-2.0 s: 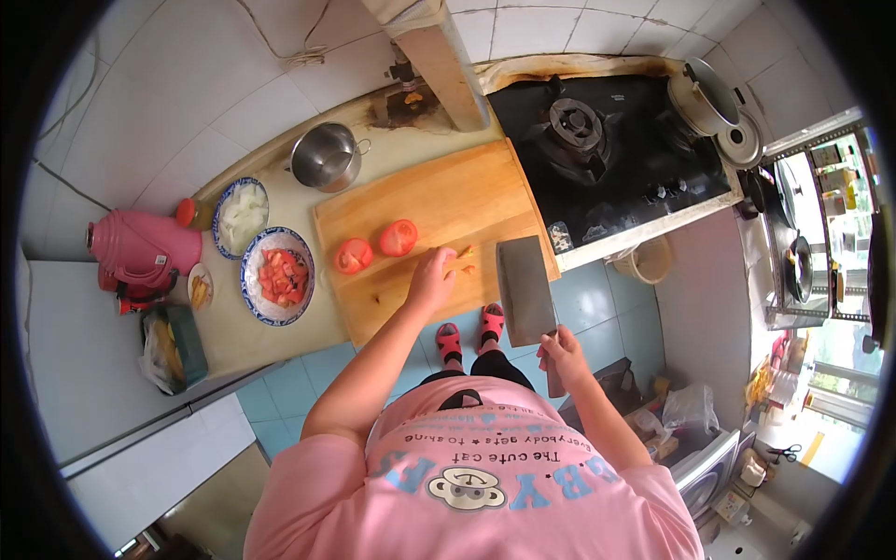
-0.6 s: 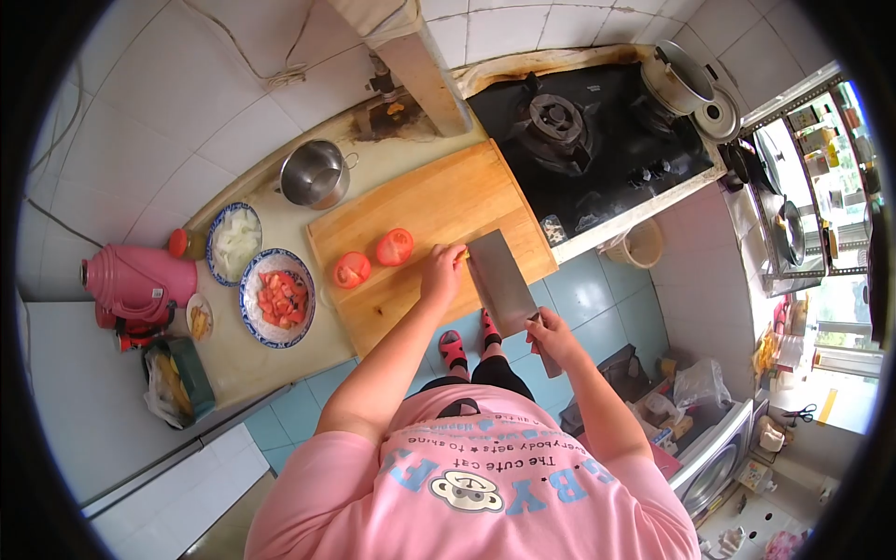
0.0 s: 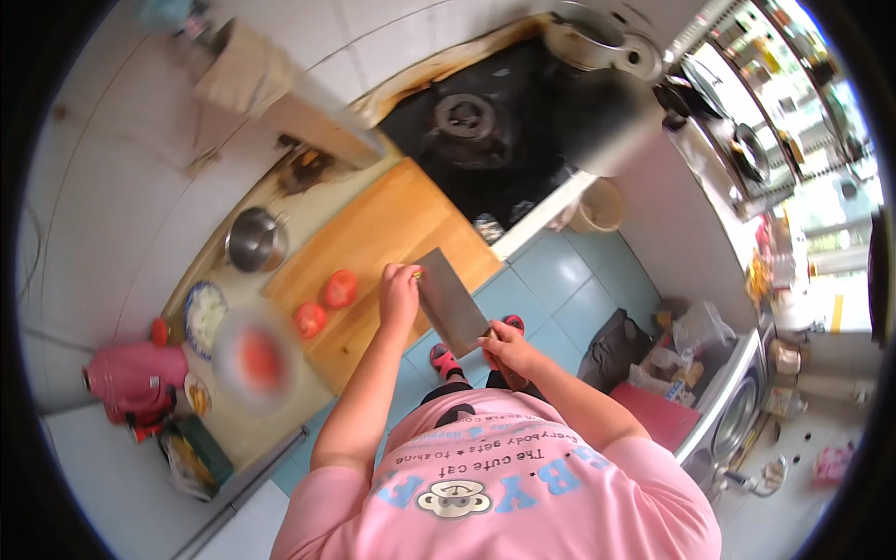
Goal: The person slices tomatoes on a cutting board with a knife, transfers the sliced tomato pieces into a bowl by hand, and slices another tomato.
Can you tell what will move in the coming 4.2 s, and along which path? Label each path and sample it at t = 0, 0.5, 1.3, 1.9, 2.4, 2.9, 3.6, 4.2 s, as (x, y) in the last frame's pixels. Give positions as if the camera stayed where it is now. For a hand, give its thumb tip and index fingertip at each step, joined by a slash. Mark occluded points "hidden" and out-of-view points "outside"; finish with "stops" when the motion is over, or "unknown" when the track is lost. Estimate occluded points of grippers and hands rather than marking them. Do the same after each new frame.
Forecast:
steel cleaver: (454, 305) (639, 255) (713, 200) (718, 191) (698, 193) (546, 225) (414, 266) (429, 259)
red tomato half: (340, 288) (340, 288) (340, 288) (340, 288) (340, 288) (340, 288) (340, 283) (344, 233)
small tomato core scraps: (417, 274) (621, 215) (687, 176) hidden hidden hidden hidden hidden
left hand: (413, 277)/(417, 268) (619, 215)/(623, 211) (686, 175)/(688, 174) (682, 135)/(683, 146) (625, 155)/(630, 158) (457, 229)/(473, 221) (343, 302)/(316, 264) (338, 246)/(327, 215)
right hand: (479, 340)/(480, 340) (649, 289)/(645, 290) (715, 220)/(715, 227) (720, 210)/(719, 216) (707, 231)/(703, 228) (578, 273)/(580, 268) (453, 313)/(455, 304) (470, 303)/(467, 291)

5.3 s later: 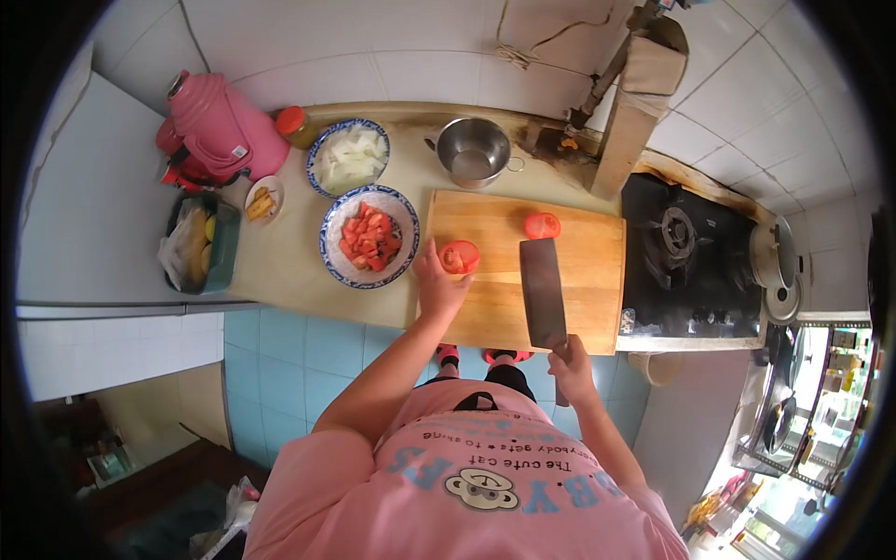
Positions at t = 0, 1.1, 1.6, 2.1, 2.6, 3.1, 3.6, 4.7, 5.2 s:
steel cleaver: (543, 297) (551, 298) (535, 297) (530, 296) (495, 264) (514, 265) (499, 272) (503, 266) (493, 257)
red tomato half: (458, 258) (471, 262) (487, 289) (489, 288) (487, 287) (492, 296) (493, 297) (489, 291) (484, 291)
left hand: (472, 279)/(430, 239) (481, 276)/(454, 239) (492, 301)/(481, 273) (495, 289)/(483, 273) (494, 291)/(482, 271) (495, 299)/(489, 284) (494, 300)/(488, 284) (497, 300)/(482, 284) (485, 300)/(474, 284)
right hand: (551, 357)/(553, 345) (554, 353)/(560, 345) (554, 348)/(564, 335) (557, 334)/(563, 323) (524, 300)/(532, 294) (541, 309)/(553, 305) (533, 309)/(542, 304) (531, 309)/(542, 305) (516, 299)/(527, 295)

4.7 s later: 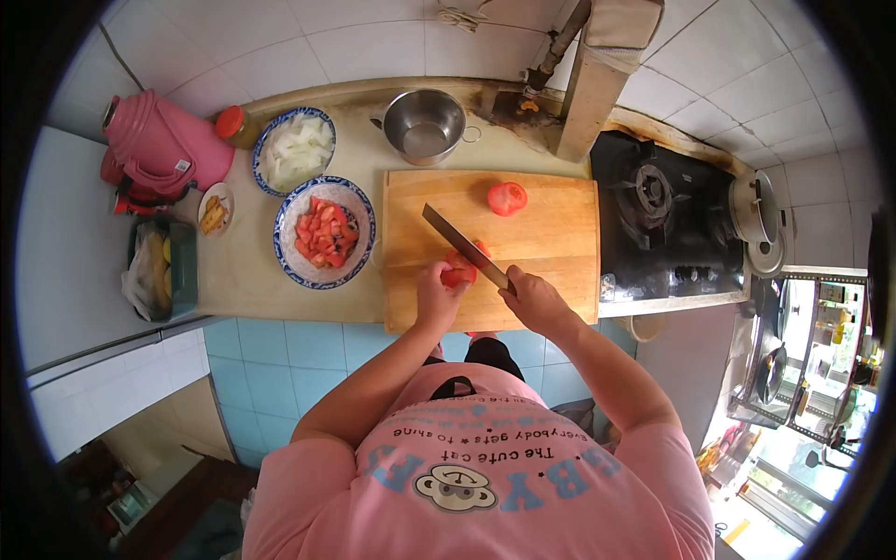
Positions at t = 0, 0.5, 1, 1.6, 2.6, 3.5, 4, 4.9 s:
steel cleaver: (468, 248) (457, 239) (466, 250) (452, 242) (456, 257) (458, 260) (439, 254) (459, 261)
left hand: (467, 283)/(448, 267) (454, 283)/(441, 268) (456, 281)/(447, 266) (451, 282)/(445, 266) (448, 266)/(438, 260) (444, 283)/(439, 267) (444, 278)/(438, 262) (439, 287)/(432, 265)
right hand: (503, 292)/(515, 286) (486, 281)/(497, 275) (504, 294)/(518, 286) (482, 284)/(495, 278) (493, 299)/(503, 292) (500, 300)/(512, 292) (483, 290)/(491, 279) (498, 302)/(512, 295)

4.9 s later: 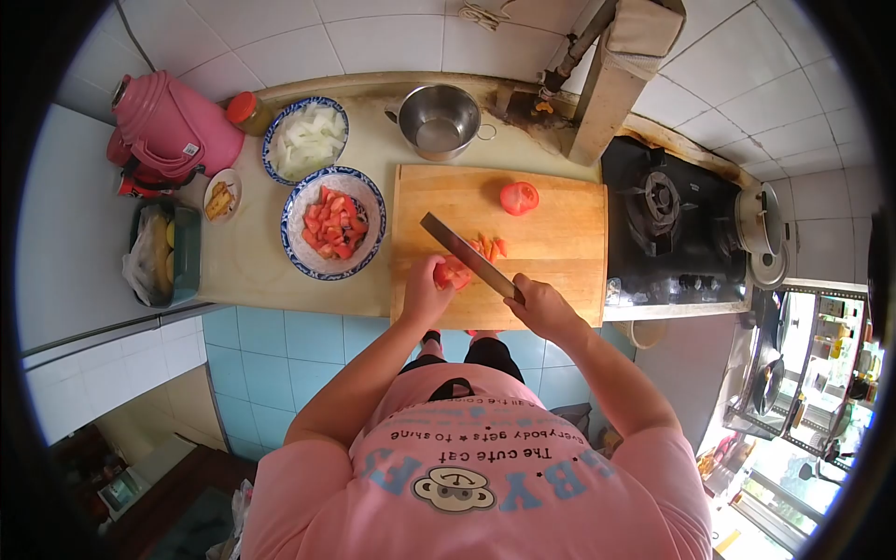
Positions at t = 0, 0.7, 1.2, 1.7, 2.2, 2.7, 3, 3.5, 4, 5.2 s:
steel cleaver: (470, 258) (445, 242) (469, 250) (460, 244) (456, 236) (465, 266) (460, 261) (463, 264) (467, 242) (462, 239)
right hand: (508, 301)/(522, 294) (480, 283)/(490, 275) (498, 300)/(513, 293) (489, 293)/(502, 288) (480, 282)/(493, 273) (505, 312)/(516, 304) (497, 304)/(506, 295) (498, 303)/(506, 296) (492, 290)/(505, 283) (486, 287)/(498, 281)

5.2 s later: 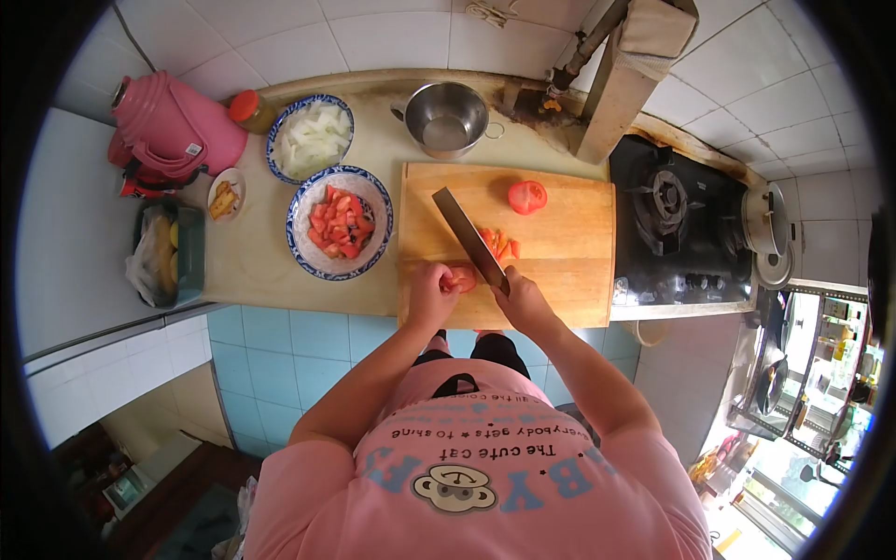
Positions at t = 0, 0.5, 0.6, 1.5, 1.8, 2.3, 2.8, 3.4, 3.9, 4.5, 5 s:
steel cleaver: (470, 239) (478, 261) (473, 259) (472, 259) (468, 257) (453, 243) (473, 260) (475, 265) (462, 244) (481, 268) (474, 261)
right hand: (495, 287)/(506, 282) (513, 306)/(526, 300) (509, 304)/(519, 298) (504, 309)/(518, 306) (497, 308)/(510, 301) (482, 288)/(493, 279) (507, 309)/(520, 304) (508, 311)/(520, 305) (488, 287)/(498, 279) (515, 319)/(527, 313) (500, 310)/(511, 302)

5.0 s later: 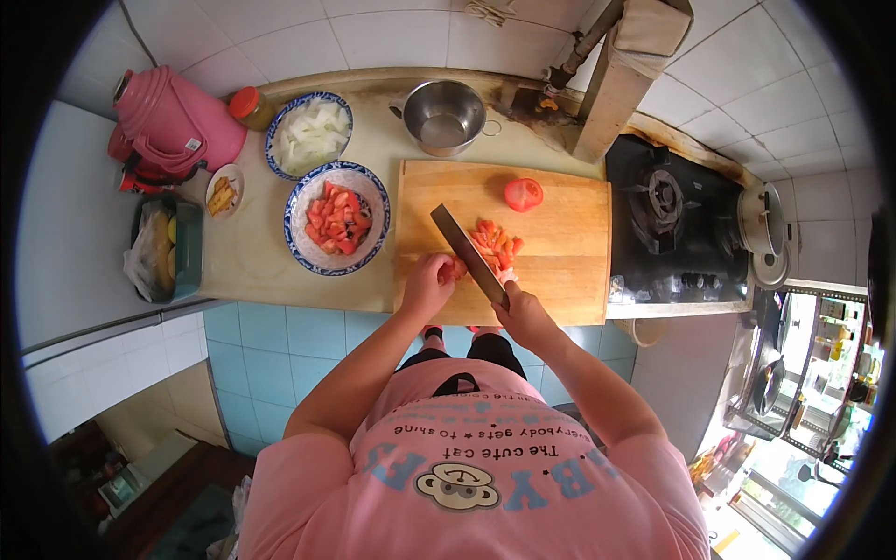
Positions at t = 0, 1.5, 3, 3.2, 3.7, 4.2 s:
steel cleaver: (470, 256) (469, 254) (452, 255) (447, 247) (474, 252) (473, 268)
right hand: (496, 306)/(507, 297) (486, 306)/(498, 299) (491, 293)/(498, 284) (485, 290)/(492, 278) (501, 307)/(516, 302) (504, 319)/(517, 313)

